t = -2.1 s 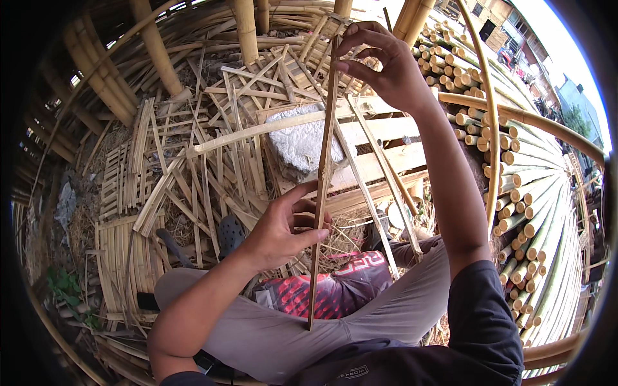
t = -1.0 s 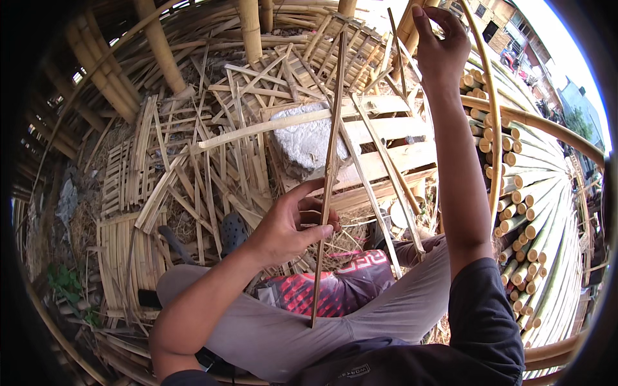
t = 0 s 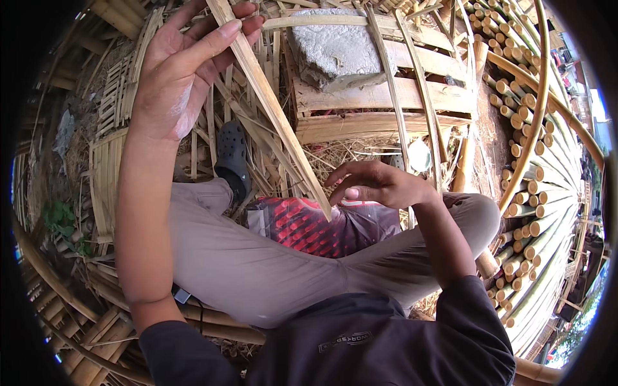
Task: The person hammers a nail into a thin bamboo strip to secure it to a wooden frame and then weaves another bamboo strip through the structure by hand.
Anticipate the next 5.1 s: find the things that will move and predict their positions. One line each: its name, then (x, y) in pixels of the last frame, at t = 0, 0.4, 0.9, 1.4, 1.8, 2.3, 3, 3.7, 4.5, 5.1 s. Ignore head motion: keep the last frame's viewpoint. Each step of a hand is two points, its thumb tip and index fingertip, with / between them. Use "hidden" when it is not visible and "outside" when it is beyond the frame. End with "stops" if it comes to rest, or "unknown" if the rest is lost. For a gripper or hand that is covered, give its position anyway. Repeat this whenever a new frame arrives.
flat split bamboo strip: (246, 60) (241, 67) (234, 69) (239, 63) (305, 96) (356, 94) (357, 105) (349, 107) stops
left hand: (236, 23)/outside (206, 19)/outside (193, 19)/outside (227, 30)/(226, 1) (307, 75)/(305, 40) (362, 77)/(357, 82) (335, 61)/(325, 38) (345, 35)/(324, 3) stops
right hand: (346, 195)/(330, 186) (335, 184)/(331, 204) (331, 190)/(330, 197) (336, 165)/(328, 173) (335, 183)/(323, 191) (360, 160)/(359, 171) (359, 170)/(364, 183) (357, 175)/(360, 186) (351, 175)/(353, 183) (352, 174)/(348, 176)

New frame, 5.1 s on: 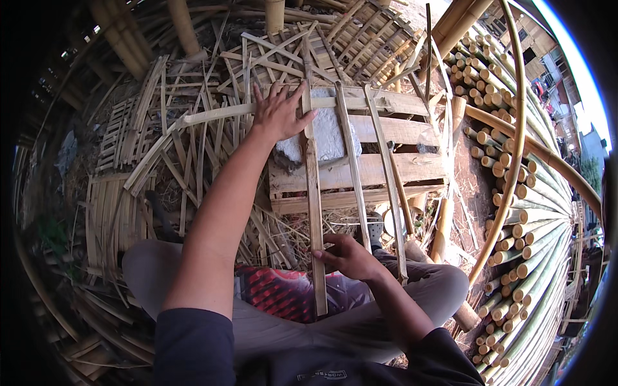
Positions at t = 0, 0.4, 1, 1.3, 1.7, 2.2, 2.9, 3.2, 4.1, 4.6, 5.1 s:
right hand: (315, 252)/(313, 252) (314, 252)/(314, 253) (315, 249)/(314, 236) (316, 248)/(318, 232) (355, 269)/(349, 229) (422, 231)/(428, 214) (432, 135)/(425, 135) (425, 140)/(418, 141) (423, 146)/(420, 147) (430, 148)/(429, 146) (439, 141)/(440, 134)

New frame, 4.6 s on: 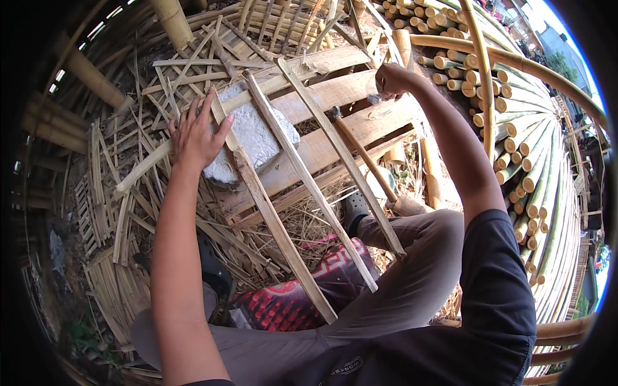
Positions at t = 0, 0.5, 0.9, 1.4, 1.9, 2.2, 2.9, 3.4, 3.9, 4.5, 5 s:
flat split bamboo strip: (263, 203) (263, 202) (263, 201) (263, 200) (267, 202) (272, 202) (270, 202) (271, 201) (277, 196) (279, 197) (282, 195)
small metal nail: hidden hidden hidden hidden (382, 69) (360, 60) (337, 73) (331, 74) (285, 79) (219, 96) (219, 97)
left hand: (228, 117)/(210, 88) (228, 116)/(211, 88) (230, 116)/(210, 87) (229, 116)/(210, 88) (232, 116)/(214, 87) (235, 117)/(212, 88) (233, 117)/(211, 88) (234, 119)/(211, 90) (238, 117)/(213, 88) stops
right hand: (385, 95)/(384, 94) (393, 84)/(391, 76) (393, 83)/(391, 77) (389, 84)/(389, 83) (385, 62)/(386, 63) (364, 55)/(363, 56) (341, 71)/(340, 71) (335, 73)/(333, 73) (288, 74)/(291, 74) (222, 95)/(223, 89) (223, 98)/(222, 93)

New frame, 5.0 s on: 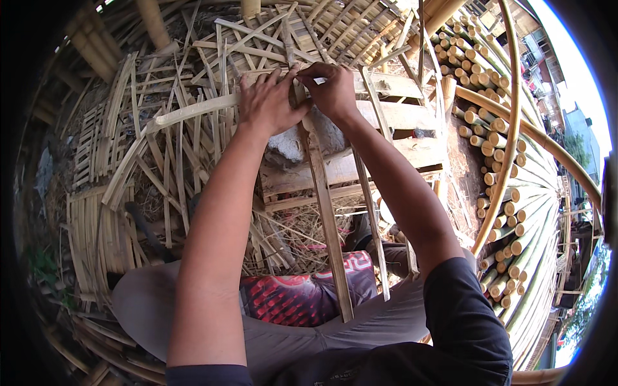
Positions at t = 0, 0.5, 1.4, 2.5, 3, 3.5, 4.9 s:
left hand: (309, 105)/(294, 64) (301, 107)/(294, 65) (300, 101)/(296, 59) (299, 102)/(290, 65) (302, 103)/(290, 65) (301, 104)/(292, 65) (296, 104)/(291, 65)
right hand: (302, 78)/(302, 74) (301, 79)/(303, 76) (313, 65)/(316, 66) (309, 71)/(310, 68) (303, 77)/(307, 76) stops

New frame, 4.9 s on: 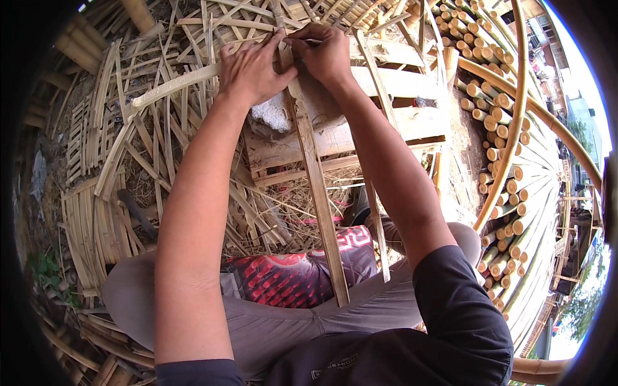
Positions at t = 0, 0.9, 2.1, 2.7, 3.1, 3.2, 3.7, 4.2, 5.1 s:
hammer with wooden handle: hidden hidden hidden hidden (422, 170) (422, 170) (408, 171) (446, 91) (342, 45)
left hand: (287, 71)/(280, 30) (291, 70)/(281, 28) (280, 50)/(278, 38) (283, 47)/(278, 43) (286, 48)/(280, 48) (285, 47)/(278, 49) (286, 47)/(275, 48) (291, 48)/(282, 49) (291, 47)/(282, 47)
right hand: (292, 41)/(296, 39) (292, 43)/(290, 37) (294, 45)/(289, 40) (294, 44)/(289, 40) (317, 15)/(329, 3) (348, 19)/(357, 10) (393, 142)/(404, 143) (436, 103)/(435, 106) (351, 70)/(353, 62)

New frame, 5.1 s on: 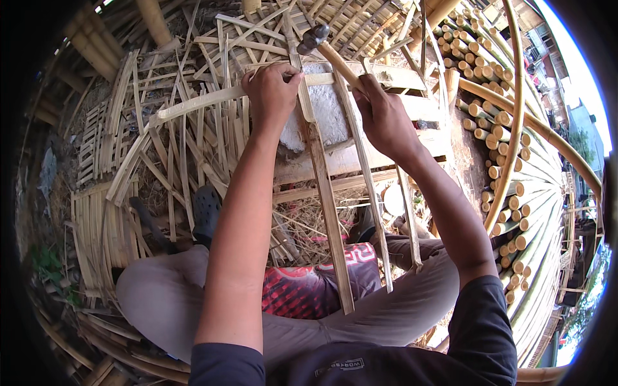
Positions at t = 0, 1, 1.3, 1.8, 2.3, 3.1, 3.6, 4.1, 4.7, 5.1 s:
flat split bamboo strip: (323, 183) (324, 185) (325, 184) (324, 185) (325, 184) (308, 162) (319, 173) (325, 175) (317, 181) (315, 173)
hammer with wooden handle: (348, 74) (343, 84) (343, 81) (339, 80) (382, 105) (432, 136) (401, 147) (352, 189) (340, 194) (338, 192)
left hand: (302, 73)/(294, 73) (302, 73)/(294, 76) (304, 73)/(295, 77) (300, 74)/(294, 78) (303, 75)/(295, 78) (298, 83)/(283, 70) (299, 92)/(288, 81) (303, 92)/(293, 80) (308, 161)/(296, 160) (311, 162)/(319, 164)
right hand: (356, 97)/(358, 89) (355, 103)/(357, 93) (355, 104)/(357, 93) (350, 101)/(354, 92) (392, 133)/(396, 129) (431, 151)/(428, 160) (396, 172)/(406, 177) (331, 230)/(355, 215) (324, 231)/(339, 220) (318, 230)/(336, 212)

